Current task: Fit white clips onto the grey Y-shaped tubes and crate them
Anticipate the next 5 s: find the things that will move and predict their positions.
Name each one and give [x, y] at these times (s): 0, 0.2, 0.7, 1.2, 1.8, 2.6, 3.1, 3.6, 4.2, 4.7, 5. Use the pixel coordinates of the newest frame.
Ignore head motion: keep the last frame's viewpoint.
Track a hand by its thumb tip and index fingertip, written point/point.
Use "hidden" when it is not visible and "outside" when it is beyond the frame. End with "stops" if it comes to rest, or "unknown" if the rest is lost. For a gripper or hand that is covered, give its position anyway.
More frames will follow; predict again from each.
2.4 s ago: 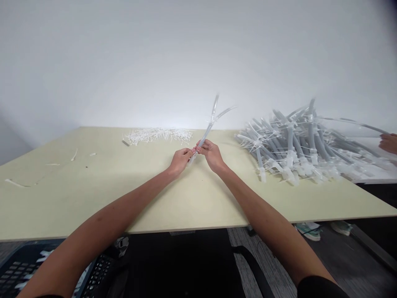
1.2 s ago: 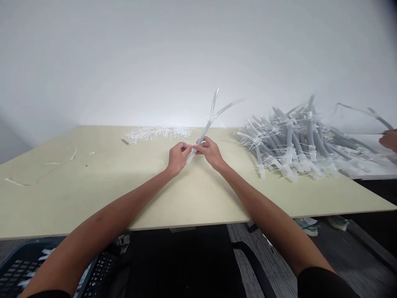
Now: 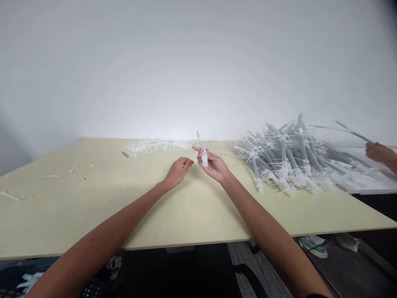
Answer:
grey Y-shaped tube: [202, 147] [201, 148] [209, 139] [205, 142] [196, 143] [203, 142] [198, 143] [195, 146] [194, 145] stops
white zip-tie clip: hidden hidden hidden [181, 158] [183, 170] [184, 173] [185, 173] [186, 171] stops
left hand: [190, 161]/[194, 164] [187, 160]/[190, 162] [178, 156]/[180, 154] [178, 161]/[180, 161] [178, 171]/[182, 171] [183, 171]/[183, 170] [179, 172]/[179, 174] [183, 171]/[185, 174] [185, 171]/[186, 175] [195, 178]/[189, 174] [191, 174]/[188, 172]
right hand: [205, 150]/[197, 149] [204, 151]/[196, 149] [202, 154]/[201, 147] [196, 161]/[198, 151] [191, 163]/[190, 161] [197, 154]/[194, 157] [194, 161]/[193, 158] [191, 167]/[191, 163] stops

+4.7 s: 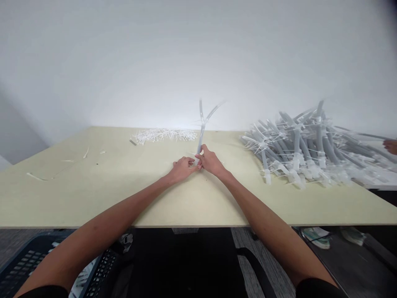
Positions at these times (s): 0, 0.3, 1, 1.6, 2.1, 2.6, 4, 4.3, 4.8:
left hand: [202, 166]/[196, 163] [198, 162]/[195, 161] [194, 162]/[189, 163] [191, 163]/[189, 163] [189, 162]/[190, 163] [192, 163]/[189, 164] [190, 162]/[189, 163] [187, 162]/[185, 162] [187, 159]/[185, 161]
right hand: [198, 156]/[199, 153] [197, 156]/[199, 154] [193, 156]/[194, 153] [192, 164]/[195, 154] [192, 164]/[195, 154] [192, 164]/[194, 153] [193, 162]/[197, 154] [193, 162]/[198, 154] [195, 156]/[197, 154]

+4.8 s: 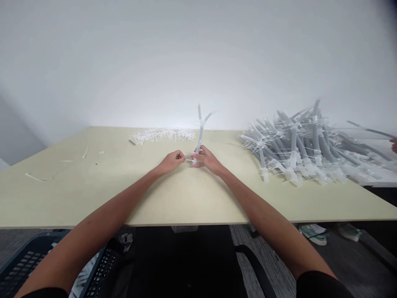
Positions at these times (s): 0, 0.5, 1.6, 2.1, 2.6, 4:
grey Y-shaped tube: [201, 132] [203, 132] [205, 132] [209, 130] stops
left hand: [185, 158]/[184, 160] [192, 159]/[191, 161] [188, 158]/[188, 162] [191, 155]/[190, 155] [192, 159]/[190, 157] [193, 157]/[191, 159]

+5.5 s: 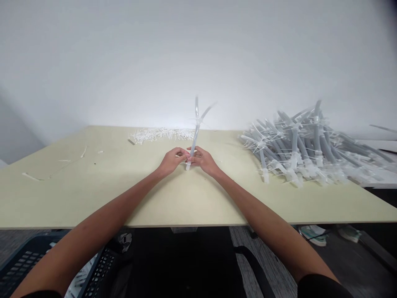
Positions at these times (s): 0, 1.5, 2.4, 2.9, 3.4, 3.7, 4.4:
grey Y-shaped tube: [197, 132] [194, 134] [203, 134] [196, 132] [188, 132] stops
right hand: [189, 160]/[188, 150] [188, 161]/[189, 155] [201, 146]/[197, 139] [192, 156]/[191, 141] [188, 161]/[186, 148] [189, 162]/[186, 150] [187, 160]/[187, 152]

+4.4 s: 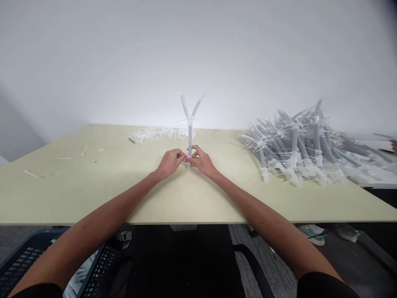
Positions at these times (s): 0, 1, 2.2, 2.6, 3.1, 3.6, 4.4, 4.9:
grey Y-shaped tube: [190, 131] [202, 130] [207, 128] [214, 126] [207, 136] [205, 134] [209, 131] [210, 135]
left hand: [186, 155]/[185, 160] [183, 147]/[188, 150] [188, 154]/[187, 158] [190, 155]/[191, 155] [193, 158]/[196, 148] [196, 162]/[201, 147] [193, 153]/[192, 151] [192, 150]/[194, 151]
right hand: [188, 159]/[188, 150] [193, 151]/[194, 141] [194, 149]/[199, 142] [198, 145]/[202, 139] [205, 140]/[204, 135] [206, 140]/[202, 134] [197, 146]/[199, 140] [210, 137]/[207, 136]

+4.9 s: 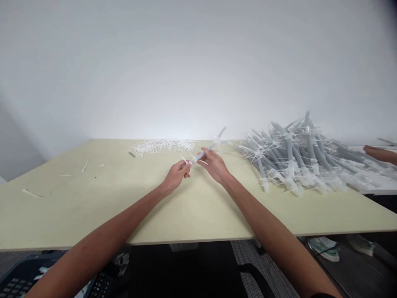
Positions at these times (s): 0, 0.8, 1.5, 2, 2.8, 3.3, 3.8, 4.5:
grey Y-shaped tube: [208, 148] [212, 147] [211, 148] [207, 153] [208, 154] [214, 147] [213, 146] [236, 138]
left hand: [191, 163]/[193, 164] [220, 165]/[221, 151] [213, 162]/[213, 152] [196, 159]/[195, 156] [198, 160]/[198, 157] [225, 166]/[227, 151] [223, 163]/[228, 152] [199, 189]/[201, 173]
right hand: [208, 149]/[205, 149] [212, 139]/[211, 140] [212, 141]/[209, 139] [216, 147]/[213, 147] [216, 147]/[213, 147] [214, 137]/[204, 138] [211, 137]/[205, 137] [227, 148]/[227, 147]

